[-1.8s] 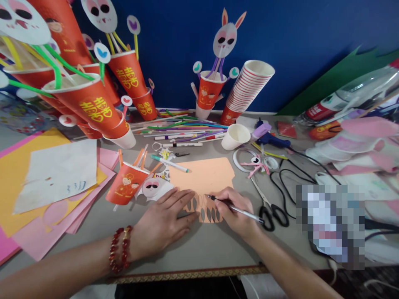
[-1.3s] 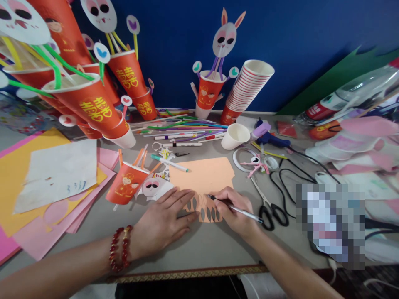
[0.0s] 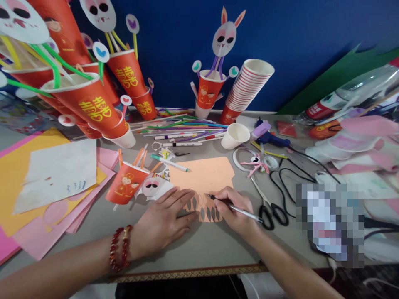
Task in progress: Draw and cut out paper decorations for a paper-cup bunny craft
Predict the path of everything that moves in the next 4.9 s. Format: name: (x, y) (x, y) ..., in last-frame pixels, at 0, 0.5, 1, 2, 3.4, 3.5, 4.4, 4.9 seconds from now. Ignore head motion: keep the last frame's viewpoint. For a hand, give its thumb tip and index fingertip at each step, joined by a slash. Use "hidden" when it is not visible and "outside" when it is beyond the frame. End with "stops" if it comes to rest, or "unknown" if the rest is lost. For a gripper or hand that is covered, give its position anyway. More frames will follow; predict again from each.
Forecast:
right hand: (218, 199)/(219, 204) (220, 200)/(220, 206) (220, 200)/(222, 207) (222, 202)/(223, 210) (223, 207)/(226, 217) (223, 207)/(226, 217) (223, 207)/(227, 216) (220, 196)/(219, 195)

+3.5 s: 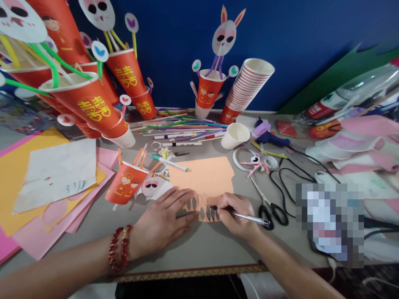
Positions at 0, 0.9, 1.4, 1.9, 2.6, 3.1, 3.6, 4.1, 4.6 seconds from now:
black pen: (241, 215) (239, 212) (237, 204) (218, 167) (206, 152) (199, 156) (201, 167) (183, 148) (188, 148)
black pen cap: (181, 154) (181, 154) (181, 154) (181, 154) (185, 155) (187, 156) (193, 164) hidden hidden
left hand: (187, 225)/(199, 215) (188, 226)/(199, 215) (188, 230)/(199, 215) (188, 237)/(197, 217) (187, 155)/(187, 145) (188, 166)/(187, 160) (193, 168)/(192, 166) (178, 136)/(177, 127) (174, 154)/(174, 148)
right hand: (223, 206)/(226, 216) (222, 207)/(226, 215) (220, 196)/(218, 194) (207, 165)/(206, 166) (194, 150)/(196, 154) (207, 140)/(199, 153) (208, 152)/(202, 163) (233, 184)/(226, 189) (231, 196)/(227, 198)

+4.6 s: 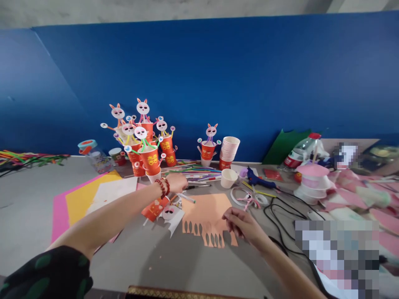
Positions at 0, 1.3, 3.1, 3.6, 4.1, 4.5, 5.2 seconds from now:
white marker with red end: hidden hidden hidden hidden (209, 165) (224, 215) (273, 213)
red marker cap: hidden hidden hidden hidden (199, 170) (201, 219) (185, 267)
left hand: (187, 189)/(187, 186) (188, 182)/(188, 177) (213, 180)/(212, 176) unknown
right hand: (224, 214)/(225, 221) (226, 216)/(227, 224) (219, 206)/(220, 213) (218, 206)/(219, 212) (218, 206)/(218, 213) (209, 212)/(208, 214) (252, 207)/(256, 216)

